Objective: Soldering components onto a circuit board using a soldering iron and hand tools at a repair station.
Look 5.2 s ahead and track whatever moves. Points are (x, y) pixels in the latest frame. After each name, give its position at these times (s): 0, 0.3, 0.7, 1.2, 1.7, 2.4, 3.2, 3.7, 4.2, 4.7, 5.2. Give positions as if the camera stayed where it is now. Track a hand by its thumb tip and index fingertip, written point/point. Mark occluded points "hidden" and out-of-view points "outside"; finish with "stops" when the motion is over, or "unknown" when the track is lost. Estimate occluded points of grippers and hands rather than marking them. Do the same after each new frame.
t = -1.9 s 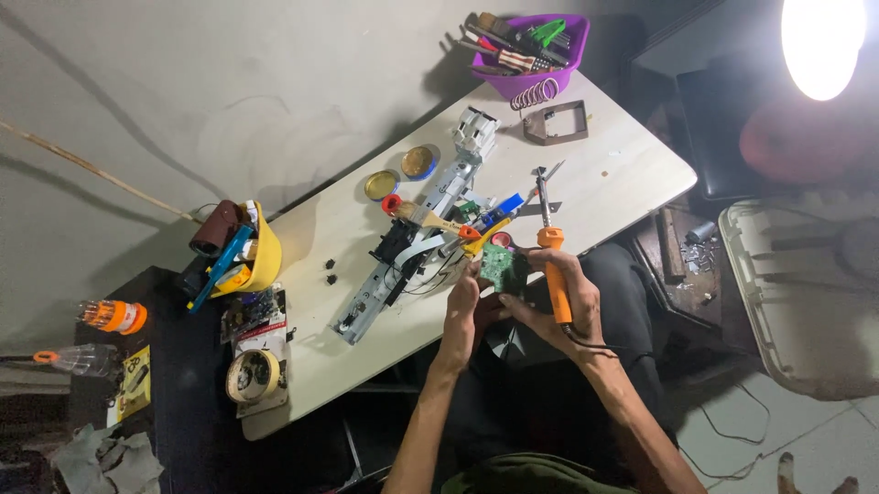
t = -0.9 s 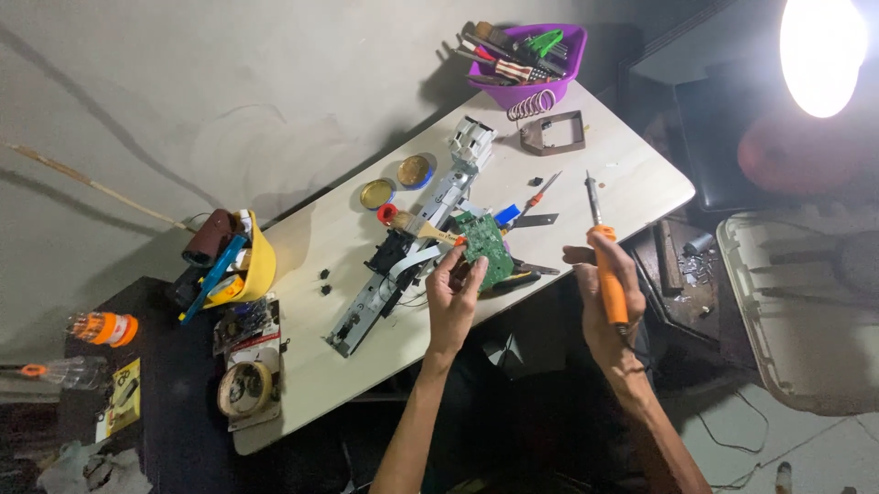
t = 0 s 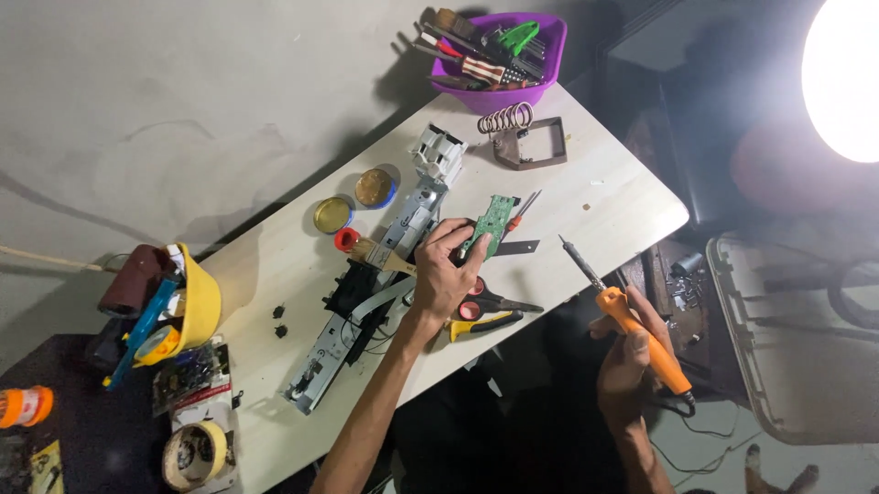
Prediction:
green circuit board: (490, 226) (476, 236) (465, 238) (451, 229) (455, 216) (454, 216) (450, 218) (448, 219) (449, 220) (451, 221) (461, 223)
orange soldering iron: (625, 318) (622, 309) (634, 199) (575, 142) (571, 148) (564, 147) stops
left hand: (489, 236)/(484, 230) (468, 248)/(473, 247) (453, 247)/(458, 237) (445, 242)/(449, 230) (453, 236)/(450, 231) (454, 238)/(448, 219) (454, 238)/(447, 236) (454, 236)/(443, 242) (455, 237)/(441, 247) (459, 240)/(443, 252) (466, 237)/(450, 249)
right hand: (643, 335)/(632, 289) (628, 317)/(625, 298) (612, 178)/(589, 188) (568, 108)/(548, 155) (533, 147)/(546, 153) (520, 272)/(525, 256) (509, 244)/(509, 243) (507, 250)/(509, 245) (507, 251)/(508, 246) (506, 250)/(508, 244) (503, 244)/(501, 241)

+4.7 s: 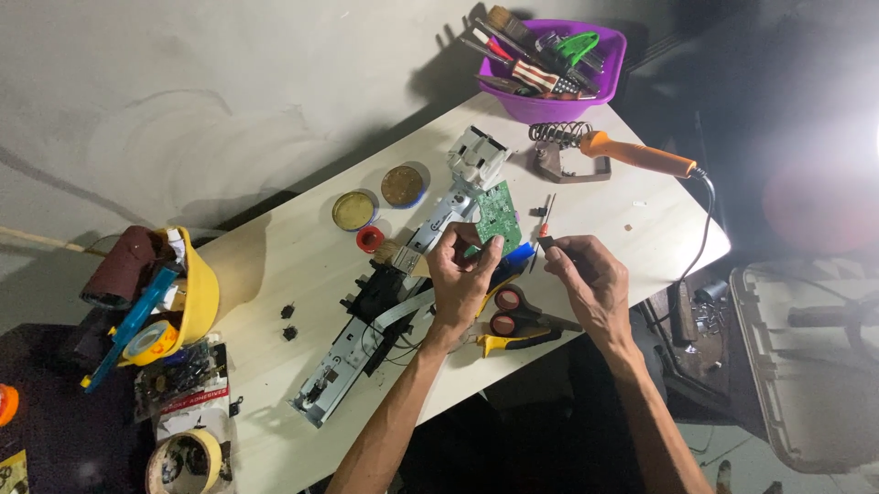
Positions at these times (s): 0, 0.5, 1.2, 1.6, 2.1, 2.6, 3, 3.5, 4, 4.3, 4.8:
green circuit board: (496, 217) (508, 220) (516, 223) stops
left hand: (503, 238)/(484, 249) (512, 236)/(494, 247) (527, 242)/(506, 249) (532, 242)/(510, 252) (530, 243)/(510, 252) (526, 249)/(503, 258) (529, 243)/(506, 255) (532, 244)/(511, 255) (534, 243)/(513, 255) (533, 244)/(511, 256) (527, 243)/(508, 250)

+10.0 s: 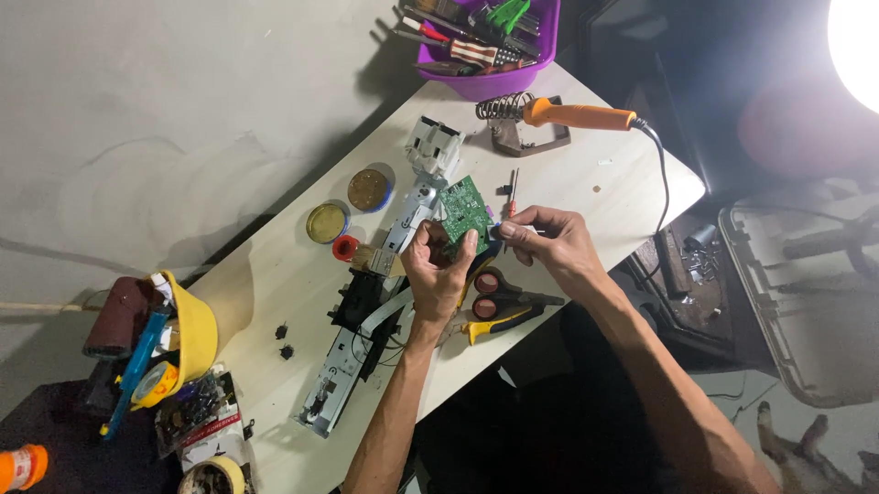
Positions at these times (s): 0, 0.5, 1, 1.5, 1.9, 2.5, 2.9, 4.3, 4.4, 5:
green circuit board: (464, 213) (465, 213) (460, 213) (458, 213) (457, 216) (463, 222) (457, 225) (468, 232) stops
left hand: (479, 227)/(460, 249) (480, 228)/(457, 250) (477, 226)/(458, 245) (476, 229)/(451, 214) (472, 223)/(461, 218) (478, 227)/(476, 238) (475, 229)/(463, 225) (494, 238)/(462, 200) (497, 237)/(456, 201) (494, 234)/(465, 208)
right hand: (498, 226)/(499, 229) (501, 226)/(502, 228) (510, 219)/(510, 225) (515, 223)/(508, 218) (517, 219)/(504, 218) (505, 231)/(507, 221) stops

